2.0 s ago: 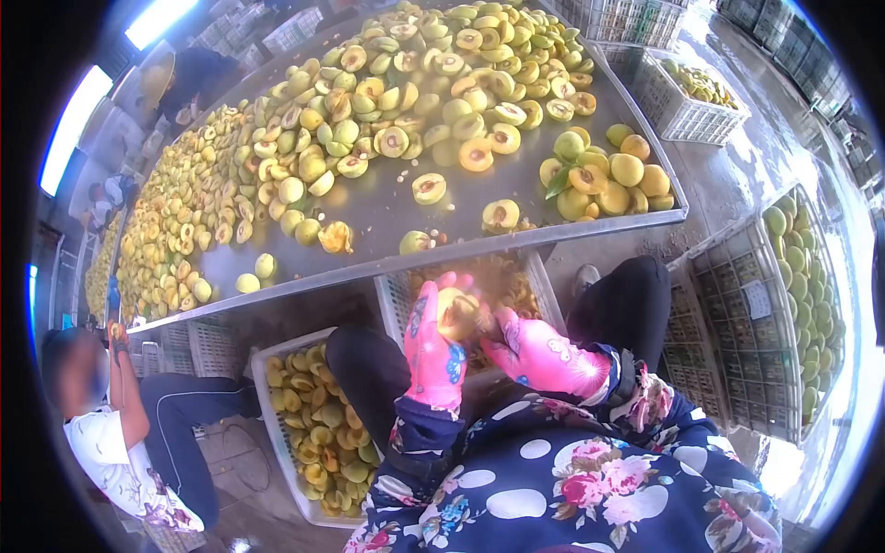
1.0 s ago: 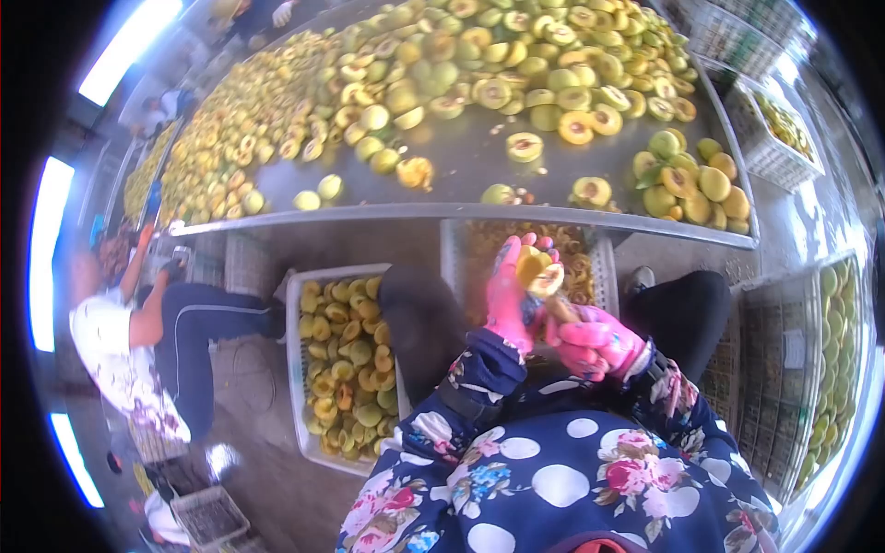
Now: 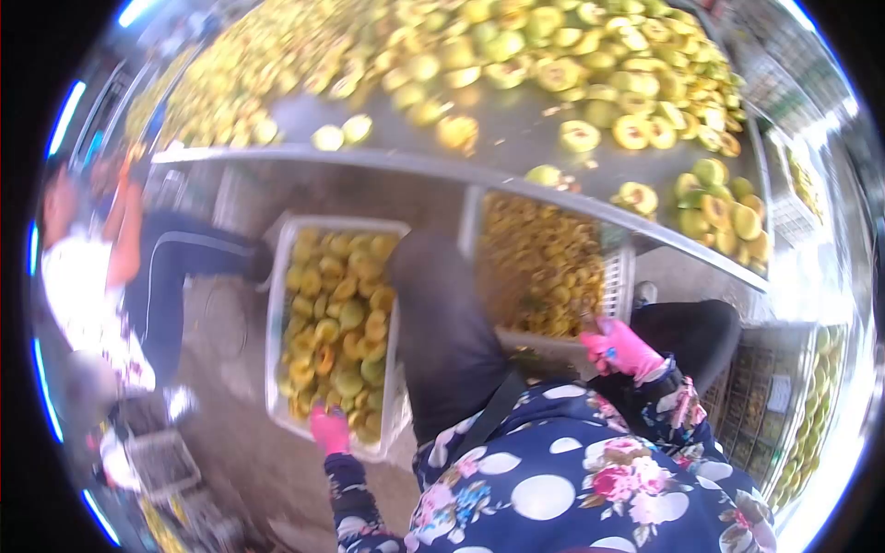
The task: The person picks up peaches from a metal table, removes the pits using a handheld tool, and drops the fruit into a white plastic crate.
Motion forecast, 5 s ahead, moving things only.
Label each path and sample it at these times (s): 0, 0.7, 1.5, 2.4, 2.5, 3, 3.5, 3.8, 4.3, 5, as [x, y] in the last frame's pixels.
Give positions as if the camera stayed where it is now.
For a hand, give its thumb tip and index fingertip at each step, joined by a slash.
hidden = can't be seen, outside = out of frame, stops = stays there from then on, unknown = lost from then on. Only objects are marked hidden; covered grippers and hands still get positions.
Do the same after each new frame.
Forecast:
metal pitting tool with wooden handle: [592, 324] [618, 313] [628, 285] [591, 299] [585, 299] [568, 291] [554, 275] [553, 269] [574, 271] [559, 301]
yellow peach half: [579, 135] [599, 145] [607, 253] [604, 274] [600, 273] [579, 264] [565, 247] [554, 241] [570, 246] [338, 356]
left hand: [334, 402]/[320, 395] [601, 146]/[590, 131] [588, 210]/[615, 218] [602, 252]/[602, 250] [597, 252]/[598, 251] [575, 243]/[573, 241] [561, 227]/[560, 225] [552, 223]/[553, 221] [560, 224]/[568, 222] [339, 341]/[324, 335]
right hand: [583, 337]/[593, 339] [619, 335]/[618, 341] [624, 312]/[628, 296] [591, 326]/[595, 299] [588, 322]/[589, 307] [569, 307]/[572, 295] [559, 289]/[558, 274] [552, 292]/[549, 291] [571, 296]/[590, 314] [566, 334]/[567, 323]

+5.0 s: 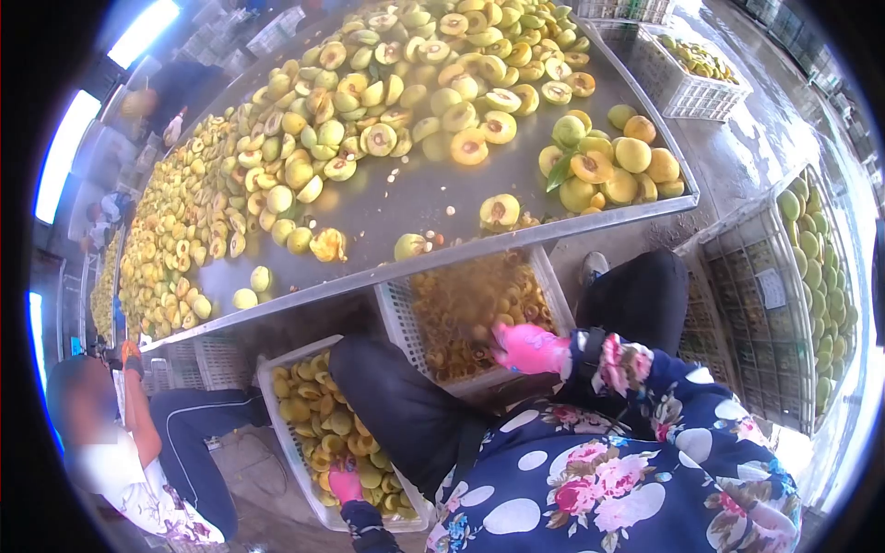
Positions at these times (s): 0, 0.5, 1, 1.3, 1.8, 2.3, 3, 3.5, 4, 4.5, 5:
metal pitting tool with wooden handle: [485, 340] [520, 344] [564, 299] [517, 318] [500, 341] [503, 347] [532, 301] [511, 314] [504, 327] [506, 350] [503, 353]
yellow peach half: [499, 212] [499, 212] [478, 211] [459, 292] [468, 327] [480, 326] [475, 319] [488, 345] [482, 337] [473, 342] [479, 347]
left hand: [336, 452]/[325, 452] [468, 212]/[446, 202] [475, 199]/[486, 192] [425, 264]/[458, 251] [436, 303]/[469, 290] [456, 305]/[478, 304] [470, 328]/[464, 301] [482, 333]/[484, 315] [462, 328]/[472, 311] [440, 330]/[467, 310] [453, 329]/[472, 313]
right hand: [506, 366]/[505, 355] [537, 369]/[542, 354] [568, 330]/[569, 324] [534, 350]/[536, 330] [510, 367]/[516, 356] [521, 364]/[519, 358] [512, 334]/[516, 319] [502, 344]/[512, 333] [498, 363]/[497, 346] [507, 381]/[515, 359] [508, 379]/[511, 371]

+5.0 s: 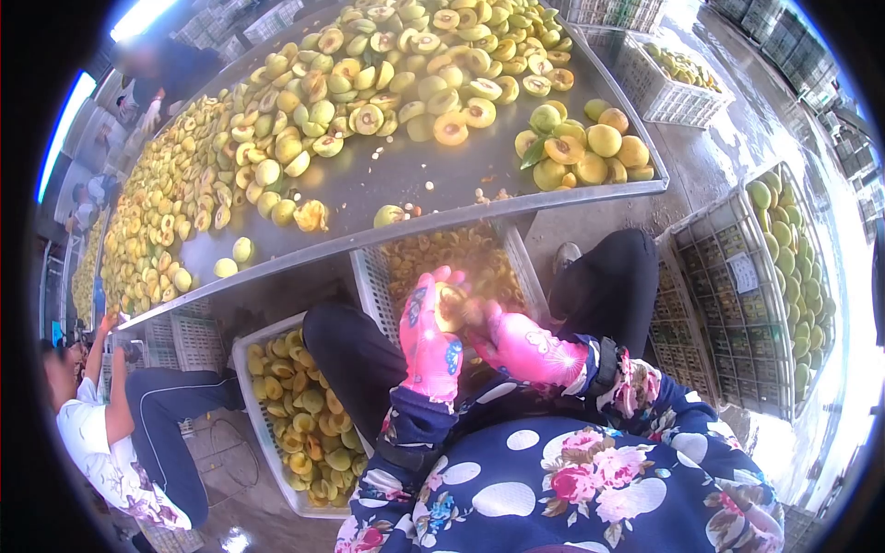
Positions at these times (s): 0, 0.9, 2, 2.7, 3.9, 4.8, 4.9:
metal pitting tool with wooden handle: [474, 315] [471, 325] [469, 322] [534, 275] [489, 250] [471, 281] [468, 284]
yellow peach half: [451, 129] [451, 129] [451, 129] [470, 132] [457, 239] [454, 259] [453, 257]
left hand: [426, 283]/[445, 272] [441, 278]/[454, 280] [334, 452]/[318, 451] [481, 129]/[458, 111] [432, 205]/[461, 200] [440, 238]/[451, 237] [440, 237]/[450, 235]
right hand: [479, 341]/[482, 334] [478, 333]/[480, 345] [481, 343]/[490, 345] [537, 296]/[536, 304] [494, 279]/[501, 259] [482, 301]/[488, 299] [475, 304]/[481, 299]

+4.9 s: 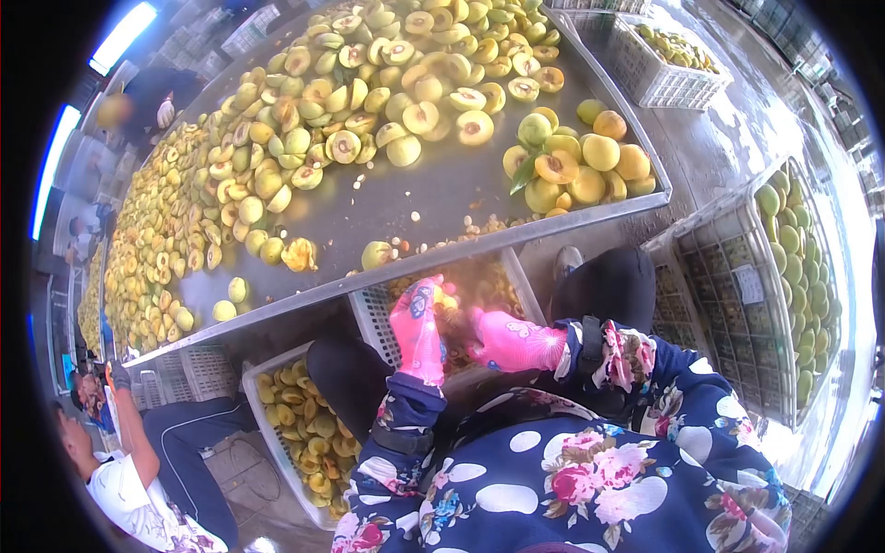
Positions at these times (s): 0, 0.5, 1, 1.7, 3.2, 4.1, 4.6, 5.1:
metal pitting tool with wooden handle: [462, 322] [463, 334] [483, 335] [488, 342] [495, 300] [474, 311] [445, 324] [451, 331]
yellow peach half: [444, 299] [452, 304] [299, 405] hidden hidden hidden hidden hidden
yellow-green peach half: [404, 149] [404, 149] [404, 149] [404, 149] [406, 247] [416, 297] [413, 328] [422, 334]
left hand: [428, 283]/[439, 277] [437, 284]/[457, 282] [277, 394]/[290, 378] [382, 508]/[368, 512] [374, 221]/[411, 214] [372, 271]/[426, 258] [380, 306]/[423, 287] [396, 306]/[431, 291]
right hand: [470, 343]/[476, 336] [476, 359]/[501, 363] [492, 361]/[507, 366] [486, 357]/[498, 363] [501, 332]/[496, 323] [480, 341]/[473, 317] [469, 348]/[479, 327] [471, 351]/[480, 330]

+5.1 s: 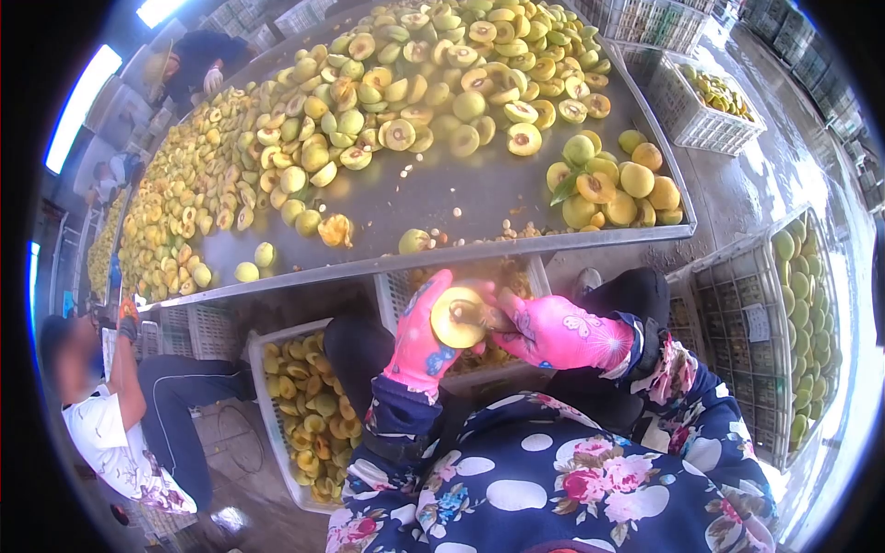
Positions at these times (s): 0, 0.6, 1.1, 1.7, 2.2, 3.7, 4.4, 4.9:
metal pitting tool with wooden handle: [485, 318] [505, 325] [494, 329] [499, 325] [493, 326] [484, 300] [495, 338] [515, 319]
yellow-green peach half: [458, 317] [471, 317] [474, 309] [481, 310] [474, 305] [388, 330] hidden hidden
left hand: [439, 285]/[473, 278] [457, 288]/[478, 291] [464, 292]/[467, 289] [475, 293]/[479, 291] [467, 283]/[475, 282] [362, 313]/[380, 305] [317, 328]/[310, 315] [402, 132]/[385, 118]
right hand: [502, 340]/[512, 322] [515, 348]/[517, 327] [498, 344]/[504, 357] [504, 358]/[511, 362] [493, 354]/[507, 364] [503, 320]/[504, 314] [506, 363]/[507, 348] [524, 346]/[532, 336]

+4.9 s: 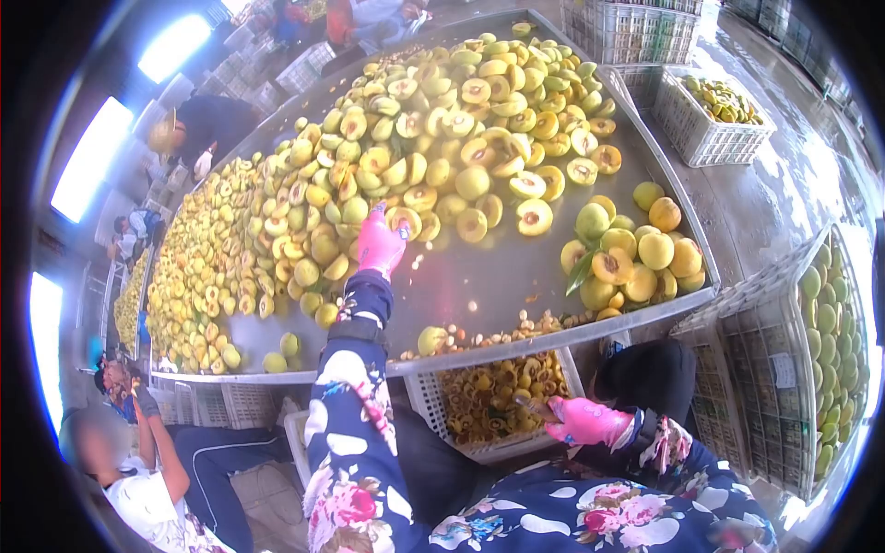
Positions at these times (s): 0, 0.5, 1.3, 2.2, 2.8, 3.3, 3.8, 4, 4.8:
metal pitting tool with wooden handle: [536, 406] [526, 401] [506, 415] [508, 421] [504, 418] [501, 428] [495, 439] [503, 440] [516, 411]
yellow-green peach half: [402, 223] [410, 269] [471, 405] [491, 402] [486, 404] [486, 404] [484, 405] [403, 417] hidden
left hand: [406, 223]/[387, 208] [411, 266]/[413, 260] [436, 390]/[467, 369] [470, 392]/[489, 385] [470, 395]/[484, 390] [474, 395]/[485, 391] [458, 393]/[476, 383] [378, 409]/[387, 395] [435, 222]/[419, 208]
right hand: [546, 433]/[555, 420] [538, 426]/[538, 416] [508, 441]/[516, 423] [519, 447]/[521, 427] [524, 438]/[522, 425] [512, 450]/[514, 442] [502, 464]/[505, 467] [514, 469]/[512, 466] [528, 425]/[534, 423]

